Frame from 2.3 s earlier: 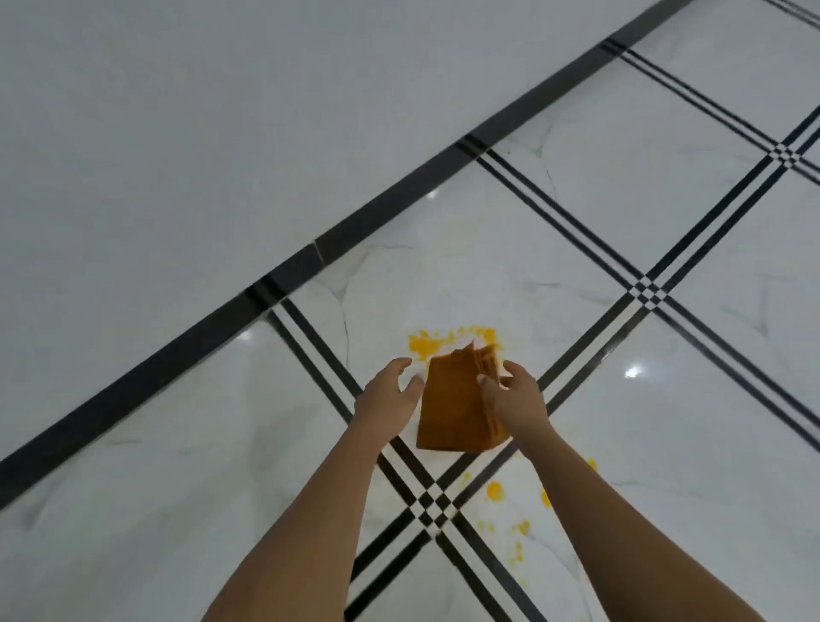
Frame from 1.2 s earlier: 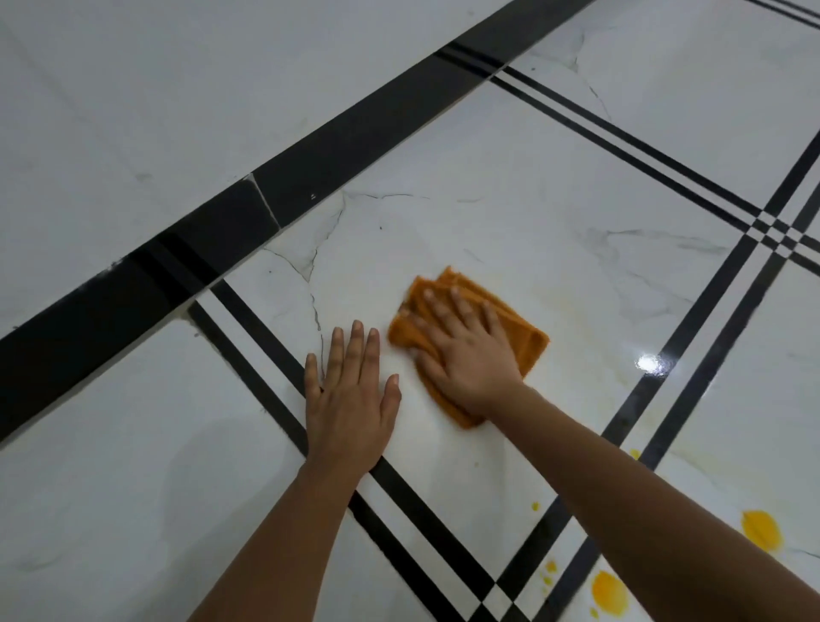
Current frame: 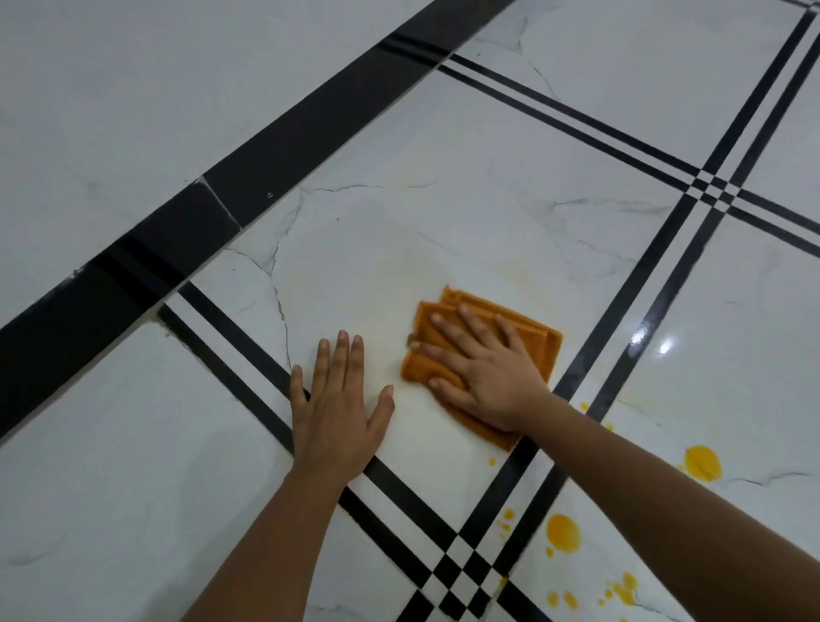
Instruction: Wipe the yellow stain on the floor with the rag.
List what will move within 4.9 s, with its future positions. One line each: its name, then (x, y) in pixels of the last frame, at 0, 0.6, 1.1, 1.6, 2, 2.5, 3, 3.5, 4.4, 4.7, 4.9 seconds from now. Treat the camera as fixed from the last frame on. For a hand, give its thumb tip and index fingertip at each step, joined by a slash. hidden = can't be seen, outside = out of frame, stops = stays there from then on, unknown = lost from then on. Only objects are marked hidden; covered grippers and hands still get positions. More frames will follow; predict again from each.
orange rag: (483, 363) (552, 389) (556, 421) (581, 597) (649, 566) (738, 540) outside outside outside outside outside
left hand: (387, 386)/(352, 332) (461, 388)/(429, 335) (432, 498)/(399, 440) (468, 548)/(437, 479) (550, 553)/(522, 475) (744, 556)/(703, 455) outside outside outside/(652, 586) outside/(681, 598) outside/(689, 621)
right hand: (430, 375)/(414, 332) (495, 399)/(484, 352) (491, 417)/(492, 368) outside/(496, 552) (585, 575)/(564, 507) (806, 555)/(803, 501) outside outside outside outside outside

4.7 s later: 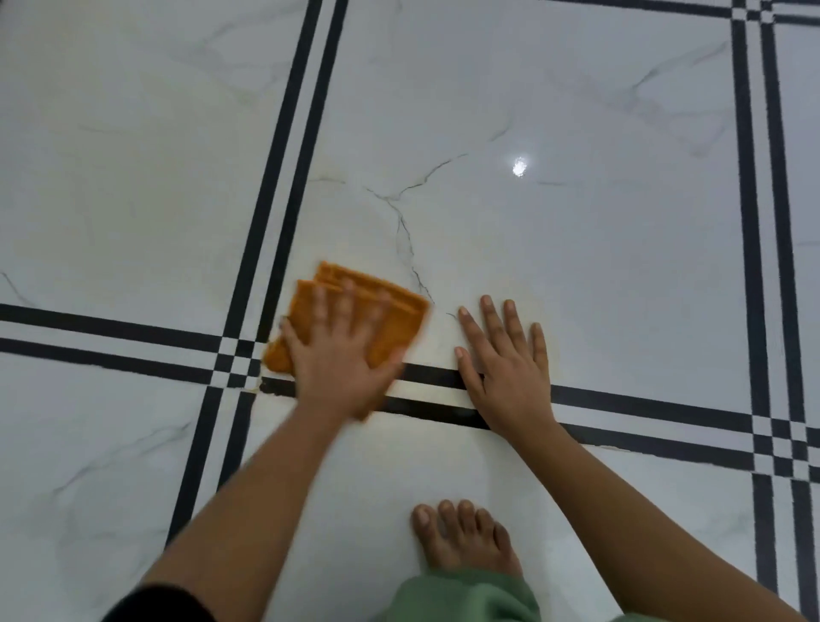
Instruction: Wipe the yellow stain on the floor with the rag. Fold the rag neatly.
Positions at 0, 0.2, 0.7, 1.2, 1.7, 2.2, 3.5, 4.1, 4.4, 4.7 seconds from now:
orange rag: (346, 336) (363, 349) (383, 325) (485, 236) (458, 289) hidden hidden hidden hidden hidden
left hand: (402, 343)/(376, 283) (421, 354)/(387, 294) (422, 325)/(392, 269) (350, 299)/(332, 256) (333, 296)/(319, 256) unknown
right hand: (461, 350)/(467, 302) (482, 333)/(492, 287) (455, 316)/(468, 272) (438, 259)/(460, 212) (423, 281)/(431, 267) unknown

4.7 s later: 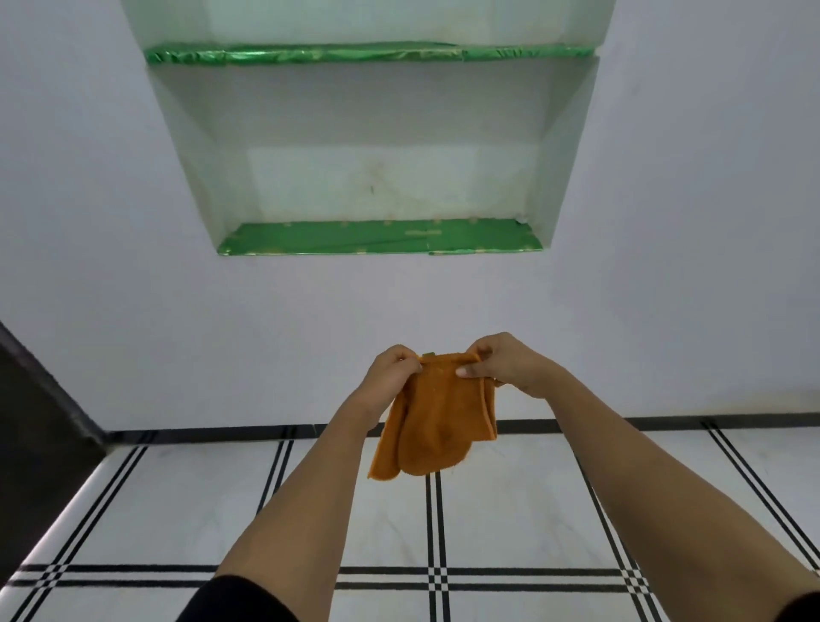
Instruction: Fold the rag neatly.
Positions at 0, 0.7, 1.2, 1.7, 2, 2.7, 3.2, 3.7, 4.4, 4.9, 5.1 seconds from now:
orange rag: (434, 413) (404, 425) (386, 401) (383, 428) (377, 410) (386, 417) (351, 388) (356, 377) (366, 389) (369, 361) (362, 348)
left hand: (423, 358)/(426, 363) (384, 324)/(381, 321) (302, 304)/(318, 289) (346, 334)/(351, 319) (352, 330)/(356, 316) (366, 330)/(371, 313) (353, 311)/(355, 287) (310, 296)/(311, 280) (298, 279)/(303, 292) (328, 323)/(302, 292) (325, 301)/(311, 271)
right hand: (451, 369)/(461, 367) (427, 394)/(429, 401) (422, 396)/(429, 395) (390, 343)/(391, 338) (393, 354)/(383, 335) (398, 333)/(384, 318) (388, 362)/(402, 353) (407, 310)/(408, 308) (364, 335)/(351, 325) (381, 328)/(382, 303) (389, 314)/(401, 298)

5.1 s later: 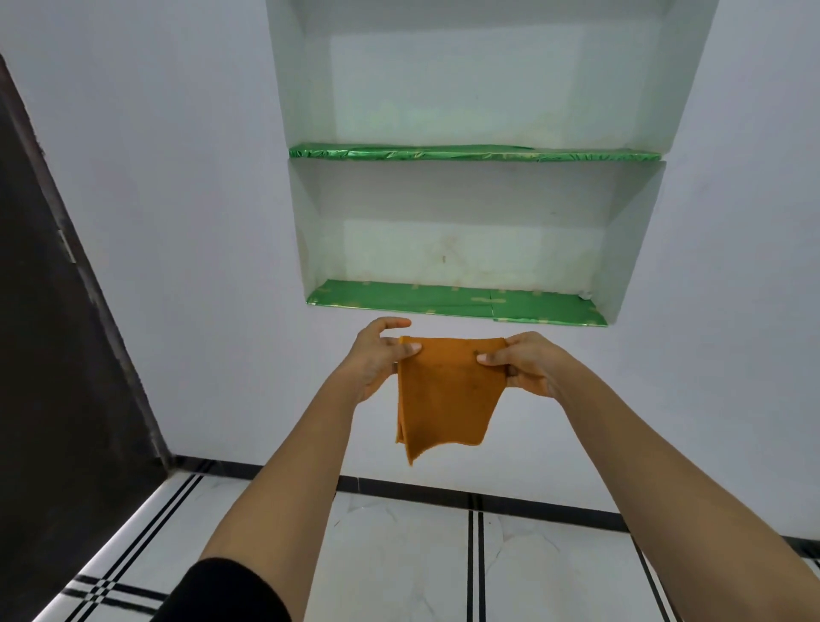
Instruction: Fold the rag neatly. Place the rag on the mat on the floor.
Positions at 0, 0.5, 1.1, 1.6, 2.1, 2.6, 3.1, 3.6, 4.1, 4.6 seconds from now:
orange rag: (447, 392) (451, 394) (420, 369) (436, 390) (427, 392) (433, 398) (456, 428) (807, 610) hidden hidden
left hand: (423, 347)/(411, 321) (420, 346)/(419, 348) (402, 299)/(399, 301) (420, 360)/(392, 324) (404, 366)/(400, 366) (416, 361)/(407, 339) (424, 372)/(413, 365) (741, 519)/(735, 518) outside unknown
right hand: (475, 364)/(483, 353) (483, 351)/(485, 349) (444, 374)/(448, 370) (454, 347)/(456, 352) (436, 386)/(442, 367) (437, 395)/(440, 371) (445, 407)/(457, 401) (807, 589)/outside unknown

